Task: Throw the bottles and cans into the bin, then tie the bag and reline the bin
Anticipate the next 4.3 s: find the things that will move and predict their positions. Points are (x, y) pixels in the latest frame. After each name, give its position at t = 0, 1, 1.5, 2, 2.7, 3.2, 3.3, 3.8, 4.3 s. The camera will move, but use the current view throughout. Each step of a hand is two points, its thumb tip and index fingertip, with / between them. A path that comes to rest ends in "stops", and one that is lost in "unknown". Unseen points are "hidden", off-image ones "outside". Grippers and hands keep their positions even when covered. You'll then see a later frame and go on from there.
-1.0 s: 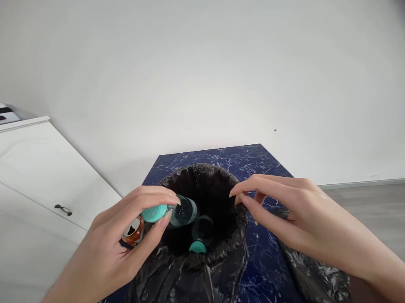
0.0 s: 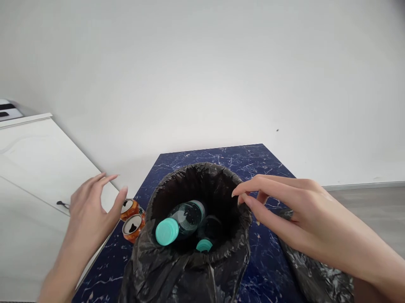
orange soda can: (129, 209) (120, 195) (188, 190) (220, 212) stops
orange soda can: (134, 228) (134, 228) (134, 228) (134, 228) (128, 223) (163, 195) (175, 185) (201, 197) (201, 197)
left hand: (126, 189)/(119, 178) (121, 190)/(114, 184) (170, 204)/(165, 162) (144, 188)/(147, 172) (135, 224)/(126, 211) unknown
right hand: (247, 199)/(233, 198) (248, 200)/(233, 199) (249, 200)/(234, 200) (251, 194)/(237, 197) (250, 196)/(235, 197) (249, 197)/(237, 198) (250, 197)/(236, 199) (249, 179)/(240, 182) (231, 177)/(225, 183)

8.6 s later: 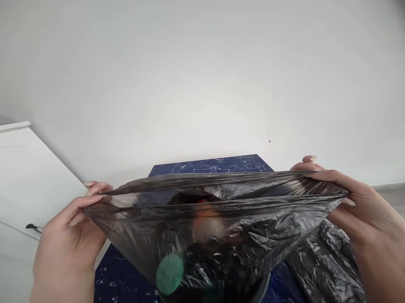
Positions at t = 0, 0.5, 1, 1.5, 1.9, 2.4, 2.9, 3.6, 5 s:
filled black trash bag: (212, 229) (211, 225) (213, 225) (212, 224) (213, 227) (214, 242) (220, 252) (217, 244) (214, 279)
left hand: (102, 202)/(90, 188) (91, 190)/(104, 182) unknown
right hand: (307, 173)/(310, 163) (300, 177)/(304, 172) (281, 204)/(259, 190) (299, 170)/(287, 162) (344, 160)/(304, 164) (360, 154)/(319, 165) (358, 172)/(314, 202) (327, 249)/(245, 182) (252, 215)/(240, 229)

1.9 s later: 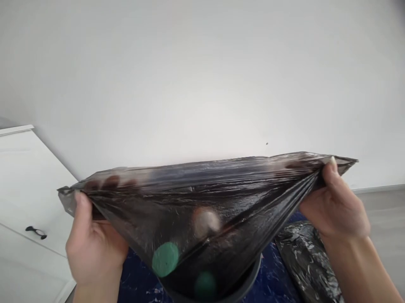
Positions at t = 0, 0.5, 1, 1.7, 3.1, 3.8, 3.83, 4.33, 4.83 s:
filled black trash bag: (206, 221) (206, 234) (210, 240) (210, 237) (203, 263) (210, 282) (210, 283) (194, 281) (193, 269)
left hand: (81, 190)/(106, 181) (97, 186)/(101, 204) (123, 195)/(139, 225) (131, 243)/(166, 203) (162, 221)/(176, 256) (197, 255)/(212, 247) (198, 253)/(210, 249) unknown
right hand: (324, 160)/(291, 164) (337, 155)/(304, 165) (330, 170)/(294, 197) (308, 240)/(238, 181) (238, 207)/(229, 222) (220, 213)/(207, 188) (221, 209)/(210, 191) (210, 249)/(205, 271) (210, 225)/(210, 247)

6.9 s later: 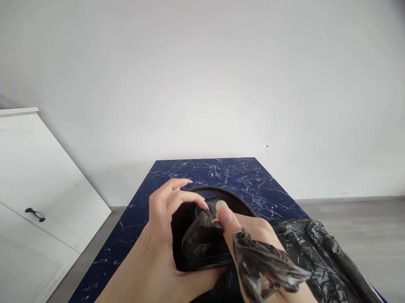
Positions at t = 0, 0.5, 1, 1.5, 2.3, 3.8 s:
filled black trash bag: (209, 248) (220, 257) (220, 258) (224, 257) (217, 259) (215, 265)
left hand: (209, 220)/(201, 196) (204, 244)/(212, 266) (195, 227)/(199, 238) (218, 235)/(216, 230) (210, 215)/(208, 232) (214, 210)/(206, 232)
right hand: (210, 214)/(214, 263) (213, 210)/(221, 271) (234, 236)/(217, 241) (241, 212)/(230, 216) (233, 222)/(237, 231) (231, 245)/(229, 244)

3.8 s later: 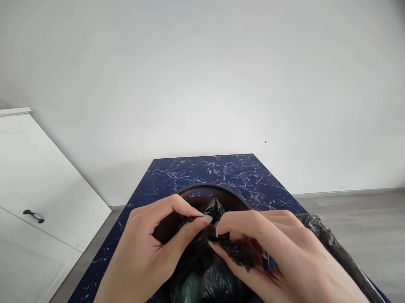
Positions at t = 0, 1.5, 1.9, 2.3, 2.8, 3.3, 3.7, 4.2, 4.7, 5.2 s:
filled black trash bag: (208, 265) (197, 235) (203, 259) (204, 266) (218, 237) (354, 134) (299, 177) (290, 182) (283, 186) (276, 190)
mauve waste bin with dark rim: (209, 249) (209, 249) (209, 249) (209, 249) (209, 249) (209, 249) (209, 249) (209, 243) (209, 236) (200, 227)
left hand: (206, 209)/(200, 231) (157, 181)/(149, 189) (153, 195)/(150, 203) (160, 212)/(159, 221) (118, 230)/(117, 183) (168, 250)/(162, 189) outside/(219, 290) outside/(223, 288) (221, 294)/(230, 261) (224, 264)/(220, 274)
right hand: (224, 244)/(221, 243) (250, 231)/(246, 234) (249, 236)/(241, 235) (205, 247)/(192, 231) (222, 207)/(219, 212) outside/(366, 110) (324, 154)/(309, 157) unknown

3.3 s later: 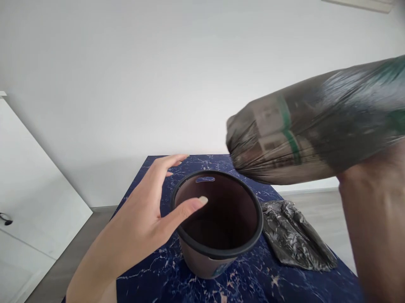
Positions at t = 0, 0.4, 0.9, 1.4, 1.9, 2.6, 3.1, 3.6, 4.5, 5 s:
filled black trash bag: (313, 126) (280, 168) (273, 173) (267, 177) (262, 181) stops
mauve waste bin with dark rim: (216, 223) (216, 223) (215, 215) (214, 210) (207, 204) (195, 202) (195, 204) (197, 207) (196, 192) (204, 192)
empty black trash bag: (294, 236) (294, 236) (294, 236) (294, 236) (294, 236) (294, 236) (294, 236) (294, 236) (294, 236) (320, 246)
left hand: (197, 202)/(190, 160) (230, 272)/(231, 231) (229, 256)/(232, 234) (230, 242)/(236, 217) (231, 221)/(228, 229) (209, 216)/(206, 209) (210, 215)/(208, 206) (214, 211)/(208, 209) (216, 185)/(208, 185) (237, 222)/(245, 216)
right hand: (376, 83)/(318, 111) (297, 148)/(287, 151) unknown

